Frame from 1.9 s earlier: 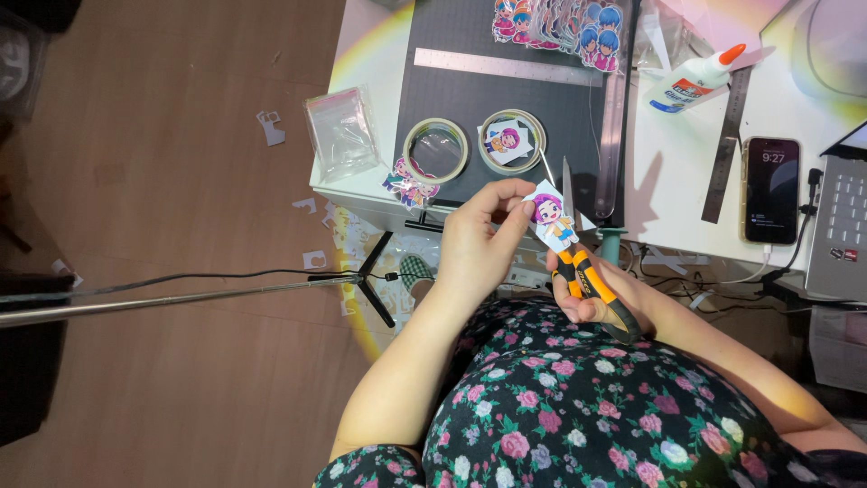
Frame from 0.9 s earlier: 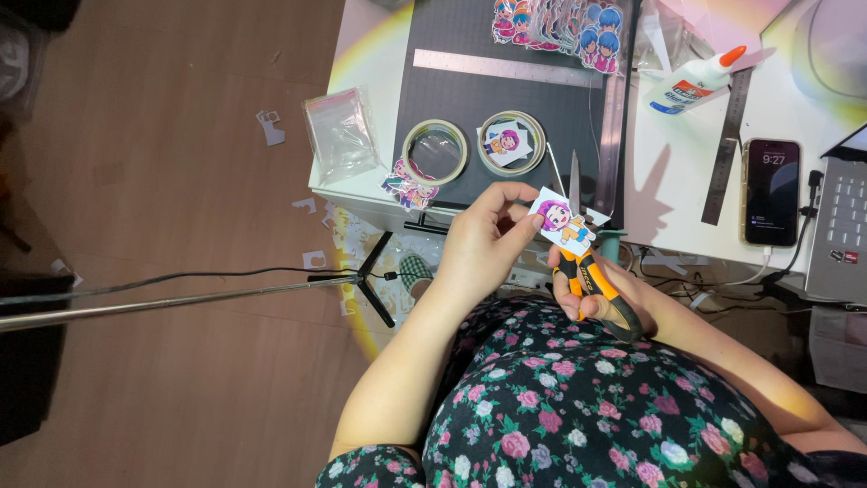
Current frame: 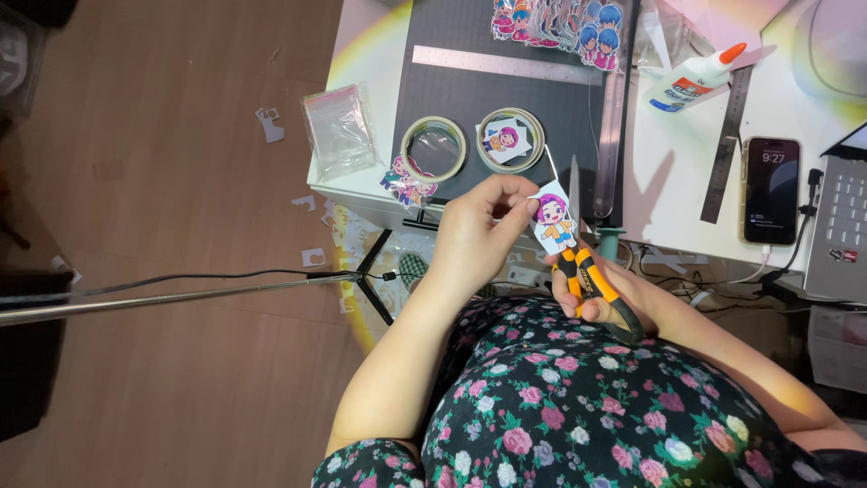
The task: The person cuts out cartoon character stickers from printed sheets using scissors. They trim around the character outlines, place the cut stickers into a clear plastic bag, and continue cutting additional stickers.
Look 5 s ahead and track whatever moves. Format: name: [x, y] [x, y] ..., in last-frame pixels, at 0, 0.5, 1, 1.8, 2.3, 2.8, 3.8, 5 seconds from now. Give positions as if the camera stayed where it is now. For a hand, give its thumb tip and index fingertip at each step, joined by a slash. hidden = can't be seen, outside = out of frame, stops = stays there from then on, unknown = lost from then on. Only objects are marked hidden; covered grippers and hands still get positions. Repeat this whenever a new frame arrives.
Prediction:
purple-haired character sticker: [553, 220] [552, 224] [547, 224] [542, 211] [546, 220] [543, 219] [532, 211] [540, 220]
left hand: [531, 202]/[535, 191] [534, 203]/[539, 195] [534, 195]/[534, 179] [541, 202]/[525, 169] [535, 224]/[532, 202] [532, 219]/[533, 199] [520, 203]/[521, 190] [533, 217]/[533, 203]
right hand: [574, 314]/[550, 272] [581, 314]/[553, 270] [576, 316]/[556, 277] [569, 307]/[556, 274] [574, 310]/[538, 248] [574, 312]/[548, 268] [567, 316]/[553, 279] [588, 321]/[552, 275]

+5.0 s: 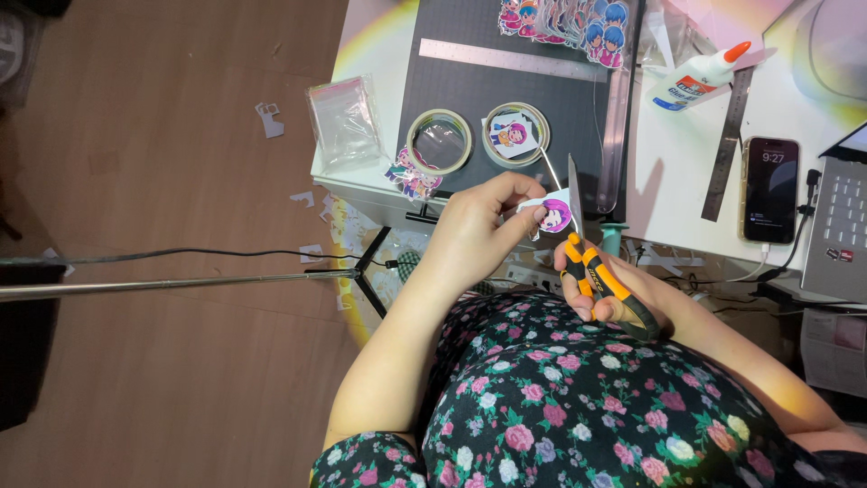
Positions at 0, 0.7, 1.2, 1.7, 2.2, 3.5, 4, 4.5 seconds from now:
purple-haired character sticker: [546, 214] [536, 207] [534, 203] [531, 200] [527, 192] [539, 193] [541, 190] [552, 198]
left hand: [538, 211]/[539, 197] [522, 210]/[517, 176] [521, 199]/[516, 166] [519, 193]/[514, 162] [540, 193]/[537, 206] [544, 205]/[536, 222] [542, 199]/[538, 213] [553, 216]/[548, 234]
right hand: [591, 318]/[554, 271] [581, 310]/[558, 271] [571, 308]/[558, 272] [569, 309]/[560, 277] [566, 310]/[550, 269] [566, 311]/[545, 262] [568, 307]/[555, 272] [575, 312]/[544, 258]

